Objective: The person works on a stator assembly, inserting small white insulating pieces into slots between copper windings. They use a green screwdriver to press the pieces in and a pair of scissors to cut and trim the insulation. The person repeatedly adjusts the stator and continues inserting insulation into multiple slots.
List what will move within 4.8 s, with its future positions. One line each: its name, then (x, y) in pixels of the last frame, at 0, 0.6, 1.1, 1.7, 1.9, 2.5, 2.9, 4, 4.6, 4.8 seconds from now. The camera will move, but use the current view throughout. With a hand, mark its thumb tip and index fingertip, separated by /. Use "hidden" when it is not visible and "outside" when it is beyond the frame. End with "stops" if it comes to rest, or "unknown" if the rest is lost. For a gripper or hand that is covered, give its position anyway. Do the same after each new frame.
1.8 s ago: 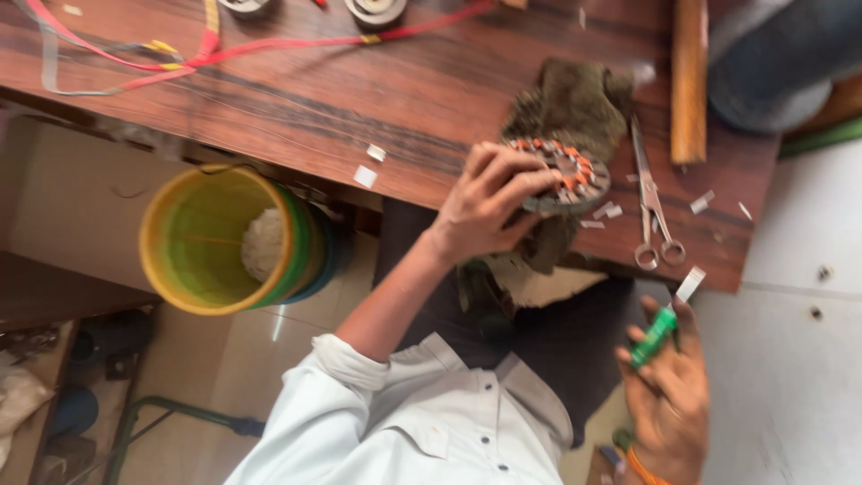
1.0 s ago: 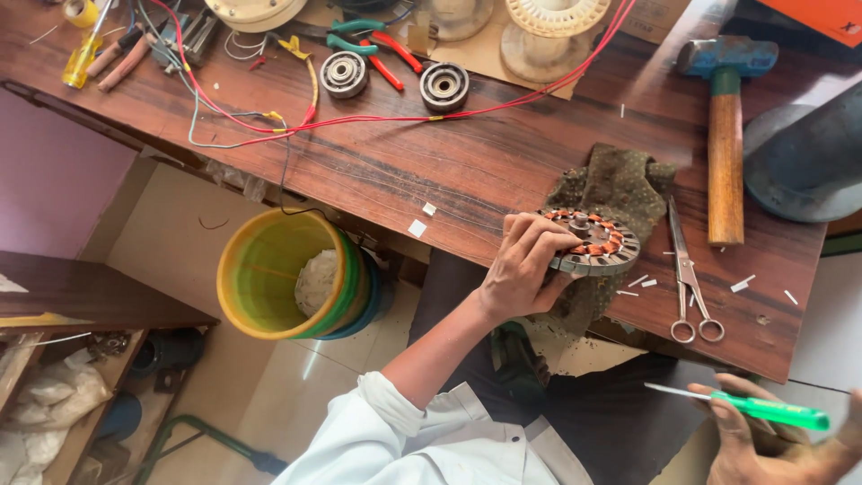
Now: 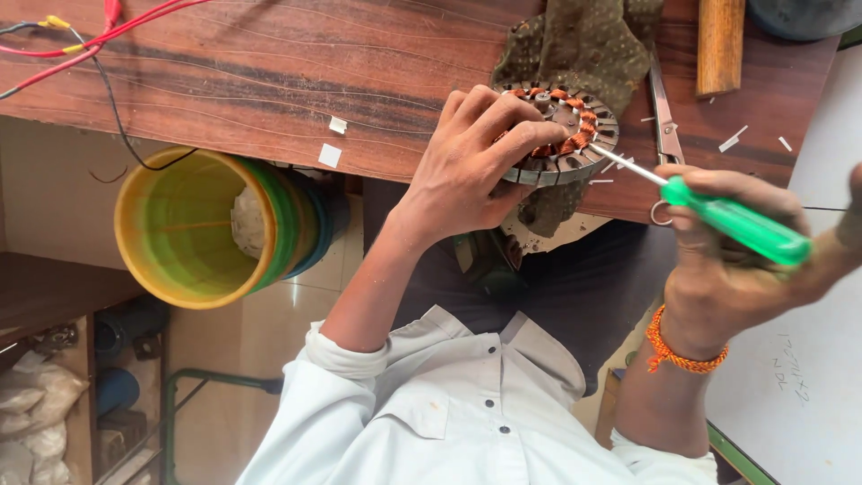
stator with copper windings: (560, 132) (570, 129) (574, 127) (578, 129) (572, 129) (582, 130) (587, 129) (585, 132) (602, 135) (606, 135)
green screwdriver: (706, 206) (668, 211) (671, 201) (678, 181) (682, 175) (718, 198) (696, 207) (700, 188) (682, 209) (675, 229)
left hand: (527, 183)/(563, 130) (542, 176)/(575, 122) (556, 175)/(589, 124) (556, 175)/(593, 128) (551, 175)/(587, 130) (567, 170)/(604, 115) (571, 174)/(594, 125) (580, 186)/(607, 141) (584, 180)/(618, 147) (589, 178)/(620, 143)
right hand: (713, 211)/(833, 197) (636, 218)/(748, 175) (637, 189)/(710, 160) (640, 167)/(681, 147) (654, 173)/(688, 139) (695, 204)/(721, 178) (672, 207)/(702, 183) (660, 190)/(700, 166) (633, 189)/(672, 180) (632, 200)/(666, 195)

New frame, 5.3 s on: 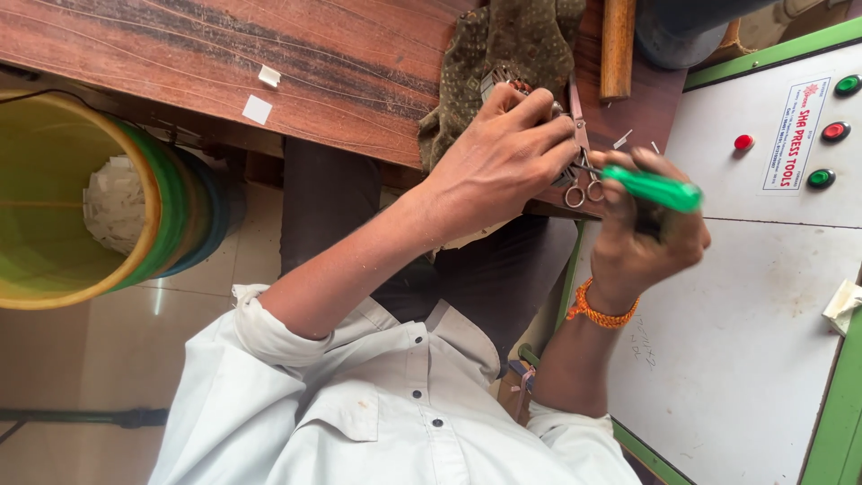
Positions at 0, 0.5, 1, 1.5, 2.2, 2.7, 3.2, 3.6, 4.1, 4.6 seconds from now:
stator with copper windings: (519, 108) (513, 113) (526, 100) (514, 98) (523, 92) (521, 96) (520, 102) (524, 98) (508, 84) (489, 94)
green screwdriver: (641, 185) (677, 229) (695, 169) (655, 80) (623, 126) (659, 115) (654, 116) (597, 181) (712, 124) (610, 118)
left hand: (543, 162)/(568, 141) (468, 138)/(528, 82) (514, 114)/(576, 16) (516, 112)/(549, 59) (522, 108)/(532, 61) (510, 111)/(524, 67) (500, 117)/(524, 72) (504, 110)/(517, 68) (496, 99)/(521, 45) (475, 112)/(506, 34)
right hand: (610, 178)/(643, 163) (679, 236)/(690, 215) (684, 177)/(709, 142) (624, 84)/(650, 52) (596, 131)/(622, 97) (648, 124)/(670, 82) (620, 124)/(652, 76) (555, 152)/(580, 140) (692, 125)/(710, 90) (600, 119)/(611, 97)

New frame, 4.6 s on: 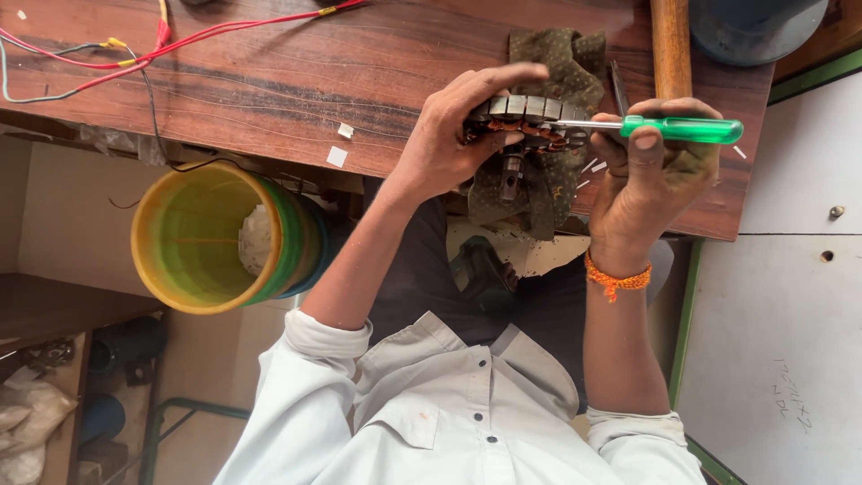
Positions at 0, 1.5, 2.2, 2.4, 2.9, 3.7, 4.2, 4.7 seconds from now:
stator with copper windings: (528, 121) (536, 116) (555, 113) (554, 117) (540, 122) (543, 131) (552, 119) (567, 126)
green screwdriver: (655, 128) (646, 118) (622, 193) (766, 111) (582, 19) stops
left hand: (520, 139)/(533, 67) (531, 133)/(547, 92) (544, 127)/(560, 90) (545, 133)/(564, 90) (539, 128)/(547, 80) (538, 146)/(523, 109) (542, 137)/(526, 92) (560, 133)/(540, 96)
right hand: (642, 131)/(661, 107) (640, 125)/(632, 107) (597, 177)/(621, 160) (716, 107)/(716, 108) (576, 146)/(592, 90) (545, 144)/(549, 102) (548, 125)/(594, 72) (562, 130)/(603, 96)

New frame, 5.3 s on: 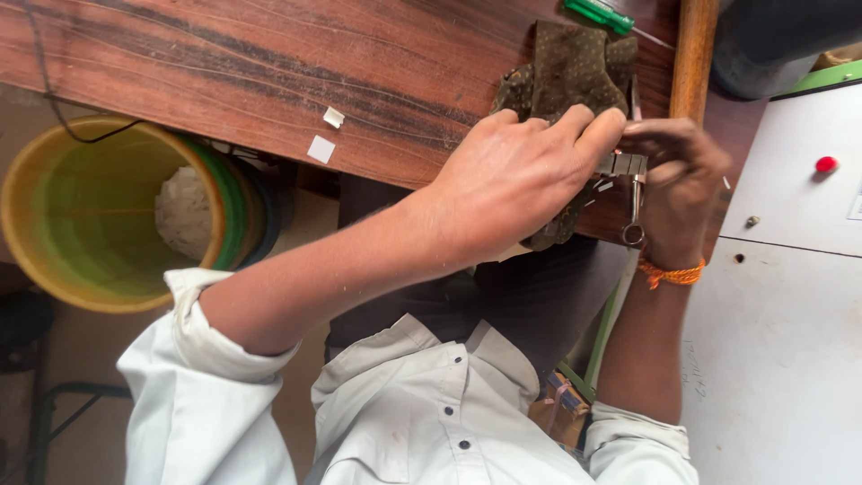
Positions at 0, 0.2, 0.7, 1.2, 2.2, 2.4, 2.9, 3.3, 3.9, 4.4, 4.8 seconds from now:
stator with copper windings: (606, 162) (611, 151) (619, 150) (615, 149) (614, 147) (607, 146) (611, 147) (623, 138) (608, 140) (616, 139) (596, 137)
green screwdriver: (610, 18) (610, 18) (611, 10) (642, 44) (740, 151) (731, 149) (724, 140) (808, 188) (709, 175) (778, 201) (635, 75)
left hand: (571, 159)/(603, 113) (540, 182)/(604, 109) (577, 144)/(607, 100) (583, 140)/(641, 79) (574, 141)/(625, 90) (580, 139)/(625, 89) (586, 142)/(627, 96) (577, 128)/(622, 82) (571, 133)/(619, 84) (565, 129)/(605, 90) (561, 143)/(597, 87)
right hand: (665, 142)/(643, 120) (732, 62)/(701, 50) (636, 14)/outside outside (677, 145)/(793, 122) (667, 133)/(788, 120) (662, 126)/(774, 116) (752, 141)/(860, 146) (662, 163)/(754, 137) (768, 173)/(805, 147) (704, 72)/(718, 44)

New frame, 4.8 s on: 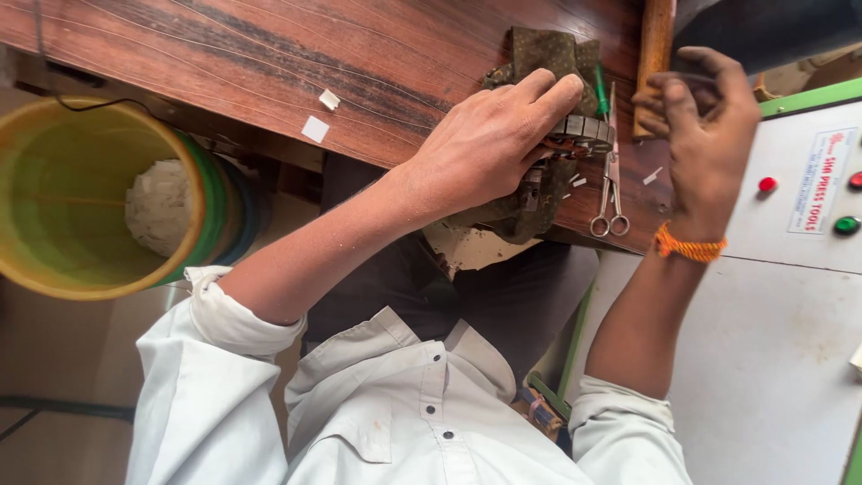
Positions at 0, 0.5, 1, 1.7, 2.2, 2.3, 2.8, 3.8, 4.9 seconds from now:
stator with copper windings: (571, 135) (552, 140) (537, 132) (547, 138) (565, 122) (566, 124) (571, 127) (550, 126) hidden
left hand: (540, 141)/(572, 87) (552, 158)/(551, 115) (510, 148)/(538, 113) (525, 151)/(544, 117) (552, 145)/(545, 99) (550, 150)/(541, 105) (547, 146)/(535, 114) (517, 114)/(499, 93) (435, 308)/(443, 295)
right hand: (663, 81)/(674, 61) (570, 154)/(563, 108) (537, 156)/(571, 83) (546, 176)/(557, 149) (562, 176)/(569, 140) (563, 172)/(569, 148) (561, 165)/(572, 160) (612, 277)/(607, 264) (628, 239)/(635, 227)

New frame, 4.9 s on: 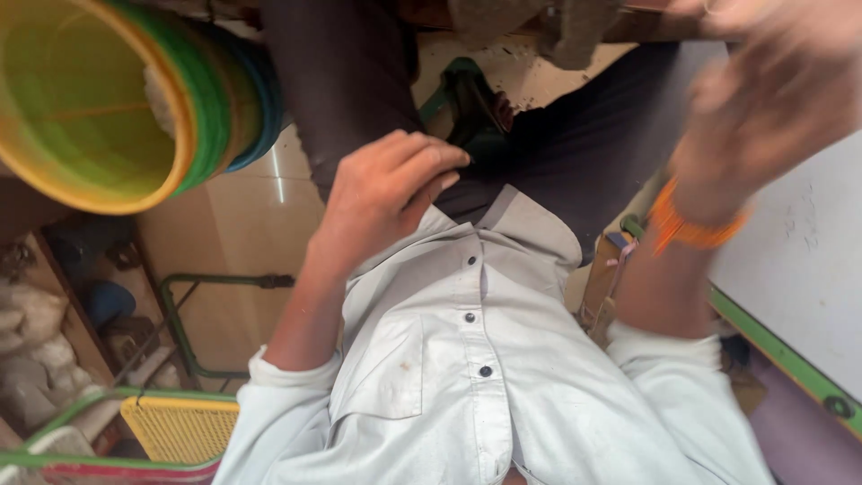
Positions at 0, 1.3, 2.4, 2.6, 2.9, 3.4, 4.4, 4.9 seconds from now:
steel scissors: outside outside outside outside outside outside (765, 28) (818, 41)
small white insulation piece: hidden hidden (564, 122) (571, 102) (663, 47) outside (708, 2) outside
left hand: (453, 177)/(457, 159) (433, 196)/(438, 182) (555, 144)/(568, 104) (565, 109)/(569, 90) (645, 76)/(692, 19) outside outside outside

